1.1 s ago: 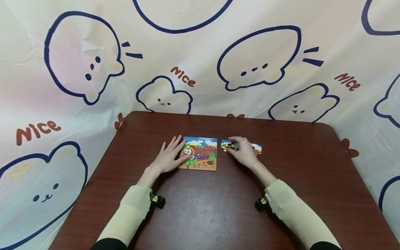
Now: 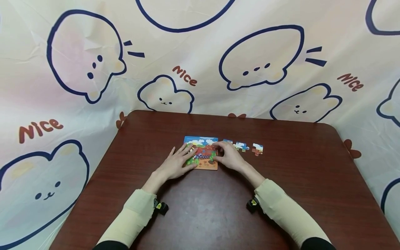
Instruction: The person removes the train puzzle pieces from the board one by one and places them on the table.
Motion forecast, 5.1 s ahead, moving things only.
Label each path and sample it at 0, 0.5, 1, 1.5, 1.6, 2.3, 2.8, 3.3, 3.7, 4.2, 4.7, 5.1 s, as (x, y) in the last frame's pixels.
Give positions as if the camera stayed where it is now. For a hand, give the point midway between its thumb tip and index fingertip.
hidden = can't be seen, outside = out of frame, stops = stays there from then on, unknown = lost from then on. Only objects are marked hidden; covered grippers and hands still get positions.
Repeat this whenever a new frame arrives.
red puzzle piece with cactus top: (212, 153) (210, 151) (211, 152) (211, 152) (211, 152) (213, 152) (215, 150) (225, 149) (236, 151) (251, 155) (256, 158) (257, 159)
right hand: (208, 151) (206, 151) (205, 152) (204, 152) (204, 152) (209, 151) (211, 149) (223, 148) (235, 150) (250, 154) (255, 158) (257, 159)

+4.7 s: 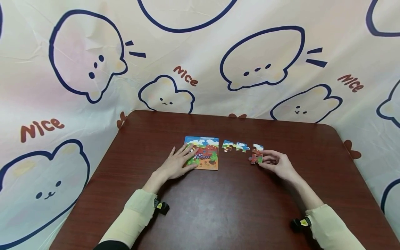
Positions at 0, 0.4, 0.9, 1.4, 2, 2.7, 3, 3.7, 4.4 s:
right hand: (256, 158) (258, 159) (257, 161) (258, 156) (236, 152) (212, 149) (204, 149) (199, 152) (199, 152)

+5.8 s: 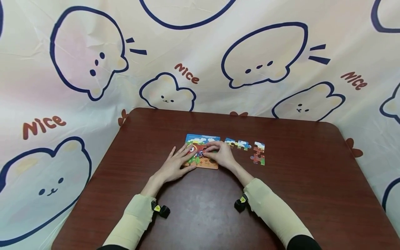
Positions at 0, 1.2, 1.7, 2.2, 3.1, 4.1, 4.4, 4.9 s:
red puzzle piece with blue train wheels: (202, 151) (224, 152) (239, 155) (242, 157) stops
right hand: (200, 149) (223, 151) (238, 154) (242, 156) (245, 156) (223, 150) (209, 149) (199, 147)

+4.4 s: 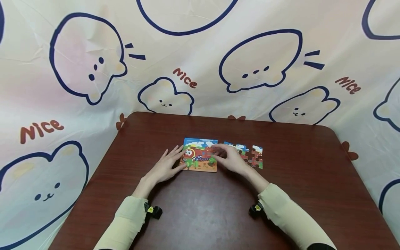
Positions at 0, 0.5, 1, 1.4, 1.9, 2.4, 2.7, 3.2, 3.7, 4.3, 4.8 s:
train face puzzle piece: (189, 153) (189, 153) (189, 153) (189, 153) (189, 153) (189, 153) (189, 153) (190, 151) (190, 151) (193, 147) (209, 148)
right hand: (207, 152) (197, 151) (196, 150) (195, 150) (194, 148) (193, 149) (190, 152) (188, 153) (188, 151) (192, 148) (208, 149)

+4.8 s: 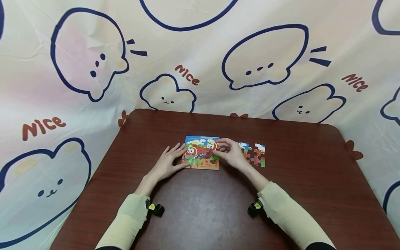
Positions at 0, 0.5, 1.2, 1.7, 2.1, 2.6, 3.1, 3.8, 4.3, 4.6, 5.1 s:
train face puzzle piece: (211, 146) (225, 151) (229, 157) (229, 159) (229, 159) hidden hidden hidden hidden hidden hidden
right hand: (210, 147) (225, 153) (228, 159) (227, 159) (221, 158) (207, 162) (207, 161) (206, 161) (204, 158) (206, 158) (209, 160)

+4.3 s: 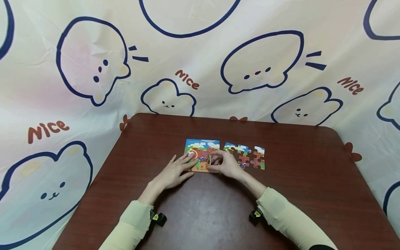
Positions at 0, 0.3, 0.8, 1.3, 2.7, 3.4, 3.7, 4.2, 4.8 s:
orange desert corner puzzle piece: (210, 161) (211, 162) (210, 164) (217, 163) (257, 177) stops
right hand: (204, 161) (206, 161) (209, 162) (215, 161) (254, 176) (257, 178) (257, 178) (248, 168) (212, 160)

